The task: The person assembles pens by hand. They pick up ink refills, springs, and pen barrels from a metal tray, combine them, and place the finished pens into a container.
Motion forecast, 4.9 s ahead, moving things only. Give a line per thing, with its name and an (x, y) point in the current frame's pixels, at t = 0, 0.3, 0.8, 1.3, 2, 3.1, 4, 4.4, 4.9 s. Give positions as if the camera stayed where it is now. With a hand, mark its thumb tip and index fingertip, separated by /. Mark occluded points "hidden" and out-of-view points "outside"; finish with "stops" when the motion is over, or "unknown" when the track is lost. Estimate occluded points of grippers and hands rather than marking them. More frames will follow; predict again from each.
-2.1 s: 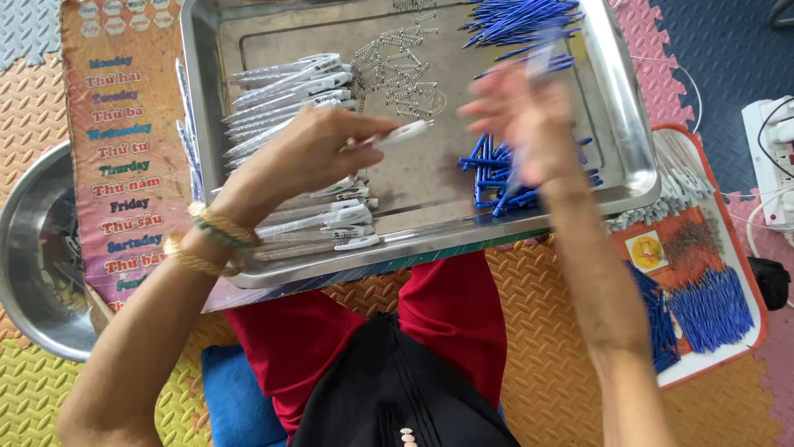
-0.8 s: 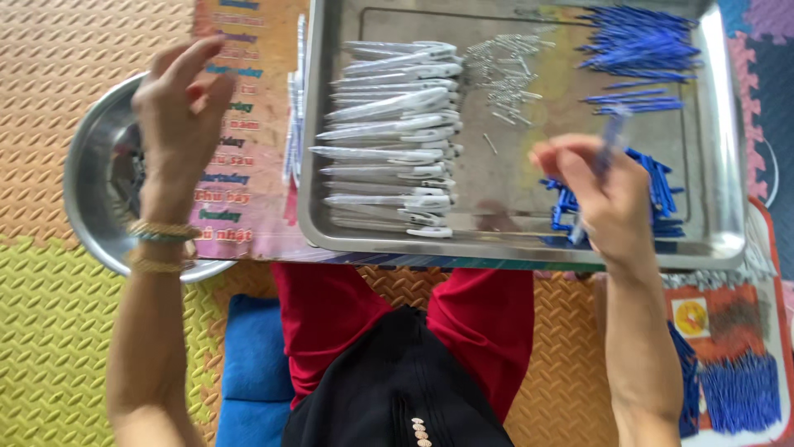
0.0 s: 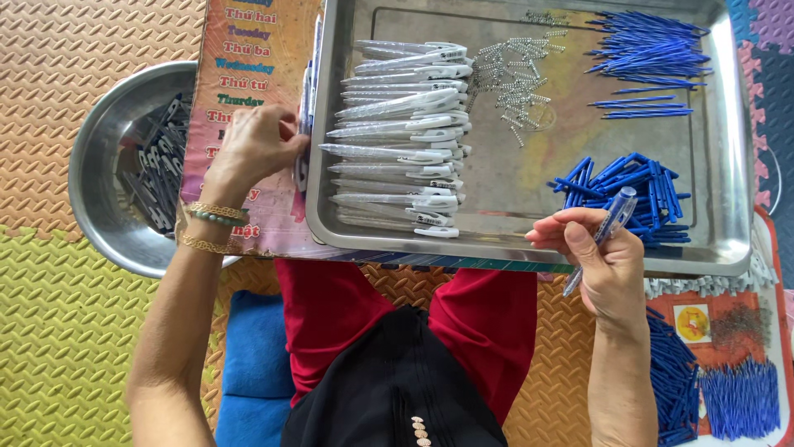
clear pen with blue grip: (600, 241) (577, 154) (529, 113) (500, 230) (548, 211) (588, 253) (577, 272) (581, 277) (509, 308)
white and clear click pen: (304, 130) (295, 132) (264, 147) (393, 201) (449, 248) (460, 231) (462, 230) (468, 230) (464, 218)
left hand: (303, 141)/(301, 133) (297, 153)/(286, 135) (274, 157)/(263, 133) (426, 209)/(408, 193) (452, 249)/(449, 232) (455, 220)/(484, 218) (462, 222)/(482, 208) (466, 219)/(487, 209) (464, 211)/(481, 202)
right hand: (567, 227)/(553, 219) (553, 161)/(554, 159) (521, 125)/(523, 113) (467, 213)/(445, 194) (525, 188)/(509, 179) (518, 239)/(530, 240) (491, 234)/(511, 237) (492, 235)/(514, 240) (475, 242)/(473, 246)

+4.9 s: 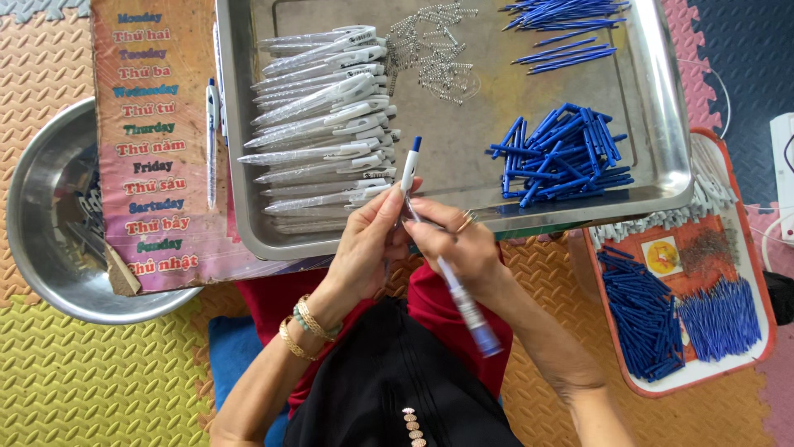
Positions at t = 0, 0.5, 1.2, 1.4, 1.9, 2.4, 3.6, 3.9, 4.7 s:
clear pen with blue grip: (453, 283) (499, 139) (596, 81) (600, 104) (530, 132) (486, 143) (634, 44) (497, 77) (463, 65)
white and clear click pen: (401, 201) (403, 213) (396, 225) (397, 219) (417, 174) (401, 152) (387, 101) (410, 91) (316, 90)
blue plastic plunger tube: (416, 144) (453, 133) (521, 113) (558, 149) hidden hidden hidden hidden hidden
thin blue ink refill: hidden hidden hidden hidden hidden hidden (577, 83) (557, 84) (557, 84)
left hand: (397, 194)/(416, 181) (404, 188)/(431, 181) (408, 204)/(437, 194) (406, 188)/(430, 178) (441, 179)/(444, 169) (394, 137)/(406, 156) (403, 104)/(409, 92) (433, 81)/(412, 90) (326, 112)/(331, 86)
right hand: (409, 224)/(406, 229) (446, 147)/(424, 150) (550, 69)/(536, 88) (563, 115)/(562, 133) (493, 142)/(463, 147) (458, 137)/(441, 135) (608, 36)/(607, 27) (473, 65)/(448, 81) (446, 100)/(442, 91)

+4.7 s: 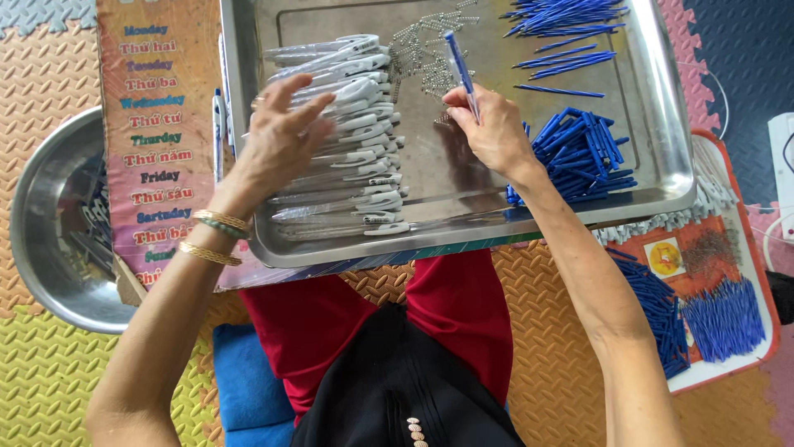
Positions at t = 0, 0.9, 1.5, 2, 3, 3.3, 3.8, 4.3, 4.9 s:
clear pen with blue grip: (464, 77) (466, 116) (545, 216) (518, 239) (521, 257) (493, 293) (548, 183) (496, 111) (578, 102)
white and clear click pen: (218, 139) (222, 154) (302, 221) (403, 241) (413, 245) (414, 243) (413, 240) (415, 245) (426, 249)
blue plastic plunger tube: hidden hidden hidden (406, 179) (422, 180) (423, 175) (438, 171) (458, 167) (522, 140)
left hand: (330, 125)/(335, 100) (234, 149)/(217, 134) (319, 225)/(319, 191) (415, 250)/(417, 215) (429, 253)/(428, 209) (432, 249)/(427, 209) (426, 244)/(432, 209) (430, 245)/(438, 207) (450, 245)/(461, 228)
right hand: (448, 111)/(444, 102) (458, 120)/(446, 115) (512, 183)/(480, 212) (434, 229)/(446, 230) (431, 233)/(447, 236) (425, 237)/(436, 239) (479, 172)/(465, 193) (469, 129)/(451, 159) (552, 99)/(542, 116)

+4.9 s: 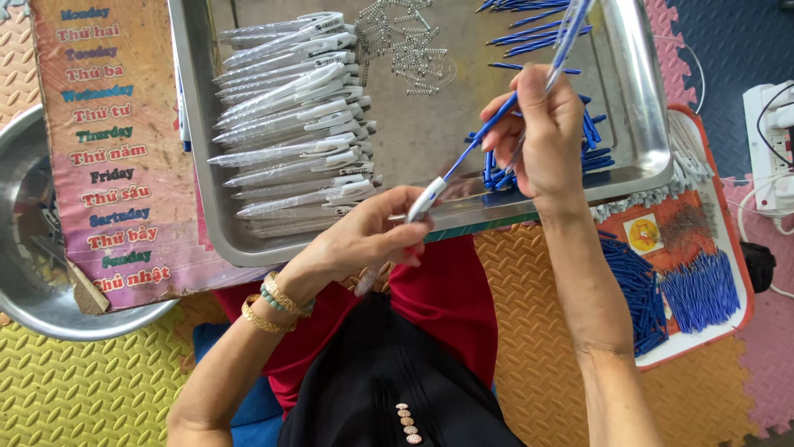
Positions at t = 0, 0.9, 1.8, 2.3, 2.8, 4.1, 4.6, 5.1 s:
clear pen with blue grip: (552, 75) (587, 78) (582, 52) (581, 46) (623, 44) (568, 152) (435, 98) (494, 164)
white and clear click pen: (399, 236) (385, 210) (377, 173) (408, 123) (382, 78) (288, 35) (282, 38) hidden
blue plastic plunger tube: (496, 117) (541, 128) hidden hidden hidden hidden hidden hidden
thin blue ink refill: (459, 161) (464, 150) (492, 100) (504, 84) (560, 33) hidden hidden hidden
left hand: (425, 231)/(437, 212) (432, 180)/(457, 160) (421, 163)/(442, 148) (463, 122)/(468, 97) (425, 79)/(430, 59) (352, 27)/(357, 10) (350, 36)/(355, 24) (86, 25)/outside
right hand: (525, 72)/(516, 91) (555, 86)/(549, 104) (547, 57)/(546, 81) (549, 46)/(543, 71) (611, 6)/(599, 33) (552, 137)/(530, 129) (414, 99)/(407, 93) (467, 151)/(461, 138)

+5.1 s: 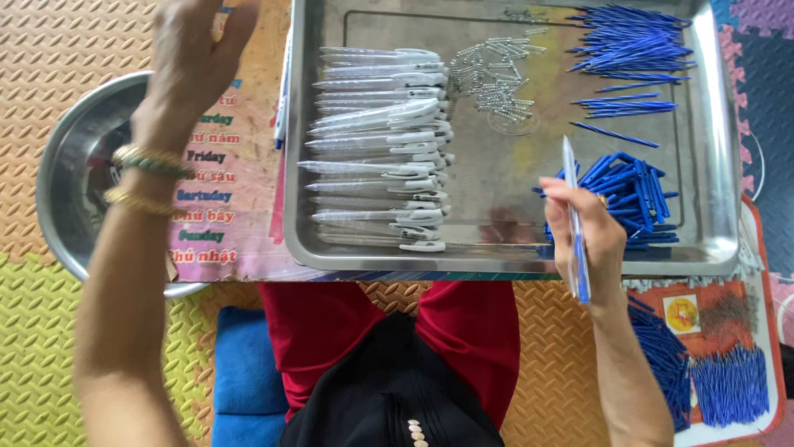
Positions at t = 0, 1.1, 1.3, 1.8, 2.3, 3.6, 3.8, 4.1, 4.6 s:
clear pen with blue grip: (576, 221) (569, 240) (568, 241) (566, 239) (565, 238) (566, 238) (566, 237) (566, 250) (555, 237)
white and clear click pen: hidden hidden hidden hidden (269, 79) (250, 135) (236, 129) (218, 114) (436, 240)
white and clear click pen: hidden hidden hidden hidden (277, 96) (251, 159) stops
left hand: (234, 25)/(231, 1) (281, 175)/(292, 116) (288, 185)/(291, 116) (298, 158)/(294, 106) (281, 143)/(278, 99) (259, 149)/(244, 135) (243, 146)/(236, 134) (260, 152)/(247, 114) (453, 253)/(449, 230)
right hand: (550, 203)/(547, 189) (550, 215)/(544, 210) (549, 216)/(544, 210) (545, 217)/(541, 209) (545, 216)/(542, 211) (548, 214)/(545, 210) (547, 213)/(545, 210) (540, 224)/(532, 219) (525, 221)/(537, 217)

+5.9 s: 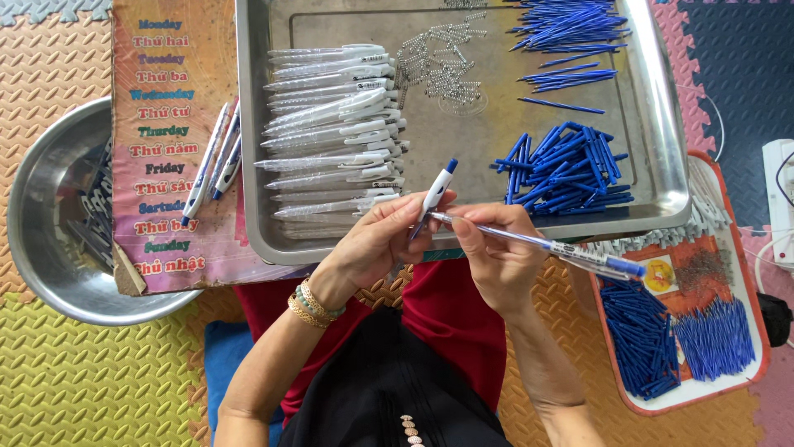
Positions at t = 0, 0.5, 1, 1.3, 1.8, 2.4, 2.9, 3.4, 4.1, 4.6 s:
clear pen with blue grip: (536, 243) (537, 246) (545, 252) (546, 256) (529, 279) (529, 271) (536, 266) (474, 287) (537, 260) (522, 266)
left hand: (417, 201)/(447, 190) (420, 203)/(449, 197) (428, 207)/(457, 204) (429, 208)/(457, 207) (429, 206)/(454, 196) (425, 197)/(452, 194) (428, 197)/(455, 198) (427, 197)/(448, 191) (434, 195)/(456, 197) (430, 187)/(453, 180)
right hand: (452, 218)/(467, 219) (452, 218)/(468, 219) (460, 220)/(476, 223) (460, 220)/(477, 225) (449, 223)/(467, 230) (448, 225)/(455, 227) (453, 222)/(464, 223) (439, 233)/(440, 228) (458, 216)/(470, 220) (462, 221)/(462, 228)

